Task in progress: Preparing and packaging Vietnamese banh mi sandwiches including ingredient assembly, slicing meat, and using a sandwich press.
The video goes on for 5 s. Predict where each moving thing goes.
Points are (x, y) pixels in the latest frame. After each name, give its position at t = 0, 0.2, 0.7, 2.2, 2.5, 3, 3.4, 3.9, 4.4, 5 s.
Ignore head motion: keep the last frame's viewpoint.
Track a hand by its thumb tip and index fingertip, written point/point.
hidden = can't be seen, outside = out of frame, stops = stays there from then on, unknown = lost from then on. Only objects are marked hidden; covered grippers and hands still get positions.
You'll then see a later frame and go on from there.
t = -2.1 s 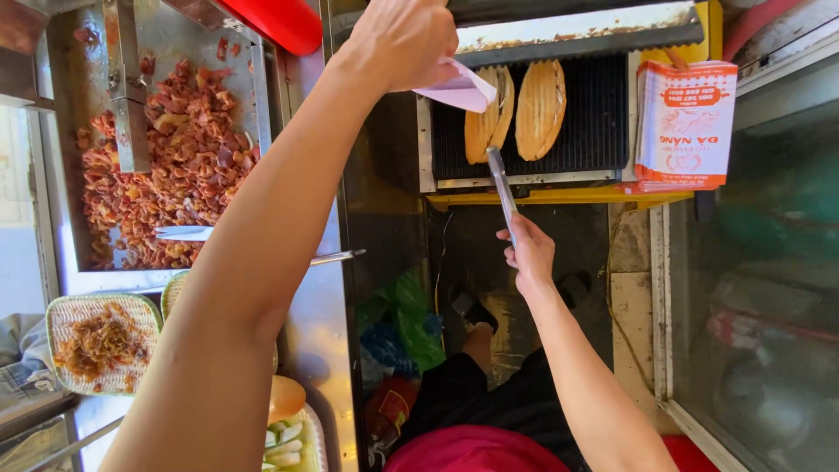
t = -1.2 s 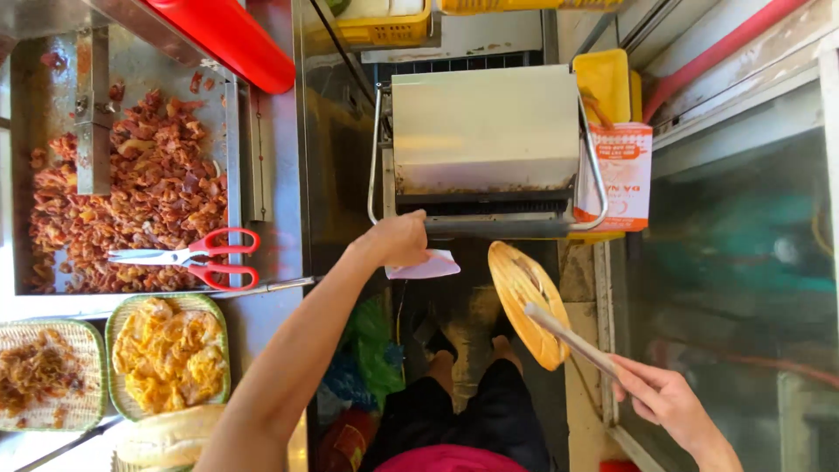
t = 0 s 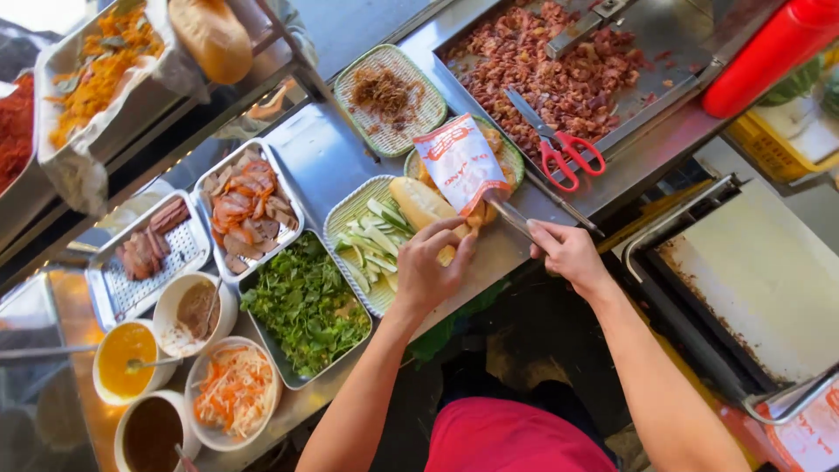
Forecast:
metal tongs: (515, 220) (543, 232) outside (780, 323) (760, 334) (790, 269) (759, 325) (735, 413) (640, 277) (493, 114)
toasted banh mi sandwich: (472, 199) (455, 186) stops
toasted banh mi sandwich: hidden hidden hidden hidden hidden outside (798, 262) (730, 322) (595, 232) hidden
white and orange paper sleeve: (806, 433) (806, 433) (806, 433) (725, 260) (776, 222) outside (774, 202) (644, 274) (543, 136) (392, 161)
sandwich press lid with handle: (760, 282) (760, 282) (760, 282) (825, 202) outside outside outside (798, 226) (748, 259) (748, 259)
left hand: (472, 239)/(462, 247) (479, 218)/(479, 218) outside (693, 251)/(688, 244) (750, 205)/(739, 194) outside (767, 186)/(762, 173) (648, 257)/(645, 254) (582, 183)/(567, 191) (427, 191)/(412, 196)
right hand: (534, 228)/(522, 233) (573, 250)/(568, 234) outside (830, 337)/outside (823, 357)/(792, 350) (835, 272)/(813, 270) (830, 354)/(809, 339) outside/(805, 439) (714, 317)/(691, 296) (544, 138)/(545, 124)

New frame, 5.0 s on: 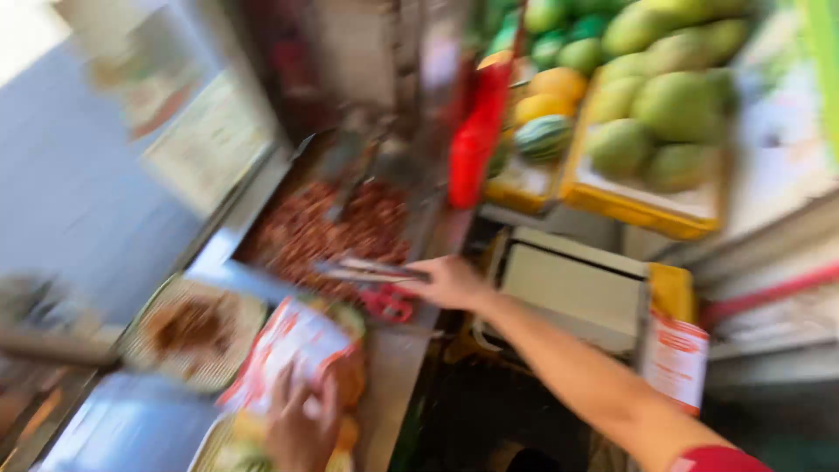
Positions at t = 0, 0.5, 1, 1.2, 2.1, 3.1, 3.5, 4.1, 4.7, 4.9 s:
metal tongs: (371, 271) hidden hidden hidden (421, 231) stops
toasted banh mi sandwich: (347, 374) (347, 374) (347, 374) (347, 374) (347, 374) hidden hidden (375, 343) (482, 447) outside
toasted banh mi sandwich: hidden hidden hidden hidden (376, 340) (376, 340) (368, 352) (356, 371) outside outside
white and orange paper sleeve: hidden hidden hidden hidden hidden hidden hidden (325, 297) (399, 455) outside
white and orange paper sleeve: (291, 357) hidden hidden hidden (331, 316) (331, 316) (331, 316) (316, 347) outside outside
clear plastic carrier bag: hidden hidden outside outside (815, 339) outside outside outside outside outside
right hand: (407, 289)/(405, 276) outside outside outside (790, 264)/(766, 242) (410, 455)/(397, 399) (307, 402)/(293, 375) (318, 364)/(316, 332) outside outside

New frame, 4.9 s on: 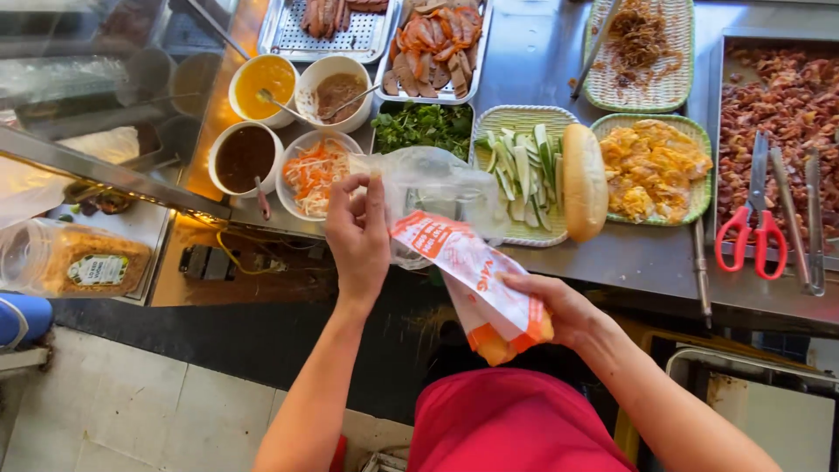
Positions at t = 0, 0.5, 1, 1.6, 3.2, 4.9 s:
toasted banh mi sandwich: (493, 341) (446, 288) hidden hidden hidden hidden
toasted banh mi sandwich: (531, 328) (488, 286) hidden hidden hidden hidden
white and orange paper sleeve: (469, 299) (457, 245) hidden hidden hidden hidden
white and orange paper sleeve: (472, 273) (496, 226) (433, 207) (460, 219) hidden outside
clear plastic carrier bag: (433, 199) (422, 219) (399, 222) (438, 243) hidden outside
left hand: (382, 188)/(381, 191) (384, 264)/(377, 260) (302, 174)/(312, 180) (444, 188)/(380, 9) (620, 152)/(620, 137) (399, 232)/(392, 247)
right hand: (512, 284)/(484, 279) (495, 249)/(476, 242) (387, 256)/(391, 228) (551, 207)/(513, 183) unknown

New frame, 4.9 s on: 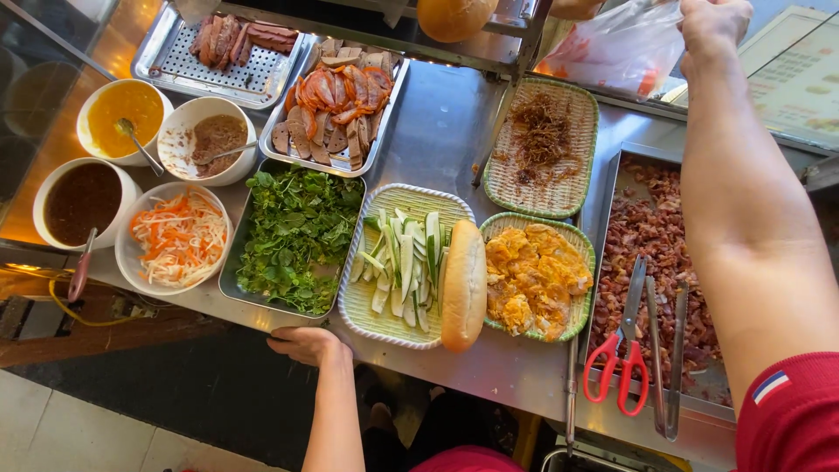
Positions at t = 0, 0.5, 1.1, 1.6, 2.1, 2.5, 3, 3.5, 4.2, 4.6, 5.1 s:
clear plastic carrier bag: (619, 46) (676, 24) hidden hidden hidden hidden hidden hidden hidden hidden hidden
blue banknote: hidden (643, 44) (509, 171) (390, 284) (106, 301) hidden hidden hidden hidden hidden hidden
metal cash drawer: hidden hidden hidden (122, 294) (104, 319) (128, 307) (131, 284) (131, 284) (131, 284) (131, 284) hidden
left hand: (273, 332)/(270, 339) (279, 336)/(277, 341) (278, 320)/(275, 318) (123, 303)/(159, 294) (95, 351)/(142, 338) (103, 325)/(157, 312) (176, 333)/(189, 330) outside/(1, 442) outside outside outside
right hand: outside (671, 21)/(661, 26) unknown

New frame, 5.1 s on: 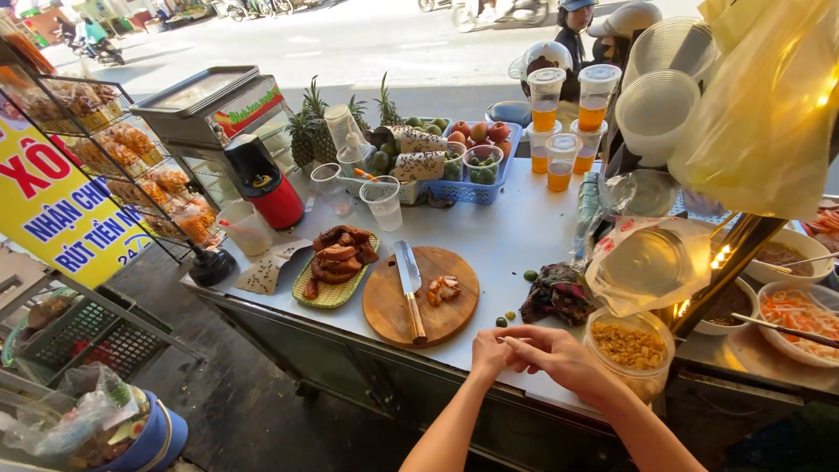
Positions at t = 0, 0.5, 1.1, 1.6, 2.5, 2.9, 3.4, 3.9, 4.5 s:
dark cleaning cloth: (557, 294) (557, 294) (557, 294) (550, 284) (530, 334) (475, 309) (634, 322) hidden hidden
left hand: (519, 339)/(519, 341) (516, 332)/(522, 332) (534, 327)/(523, 295) (528, 260)/(523, 267) (512, 336)/(525, 345) (465, 288)/(464, 289) (613, 283)/(613, 266) outside outside
right hand: (515, 344)/(499, 337) (516, 341)/(503, 332) (522, 336)/(512, 324) (529, 320)/(524, 311) (548, 292)/(531, 291) (470, 376)/(475, 341) outside unknown

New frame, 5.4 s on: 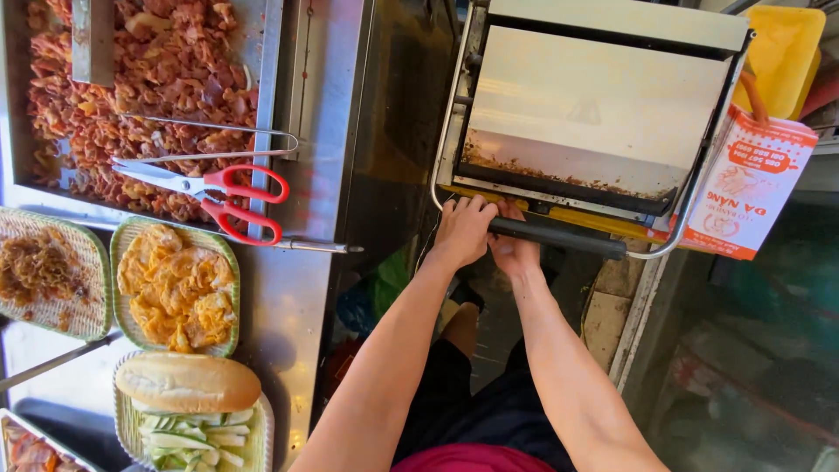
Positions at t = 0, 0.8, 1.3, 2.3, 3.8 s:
left hand: (480, 235)/(493, 217) (482, 218)/(497, 197) (486, 215)/(499, 197) (489, 208)/(501, 191) outside
right hand: (518, 213)/(511, 202) (514, 199)/(502, 189) (516, 189)/(512, 179) (513, 183)/(512, 174) outside/(296, 460)

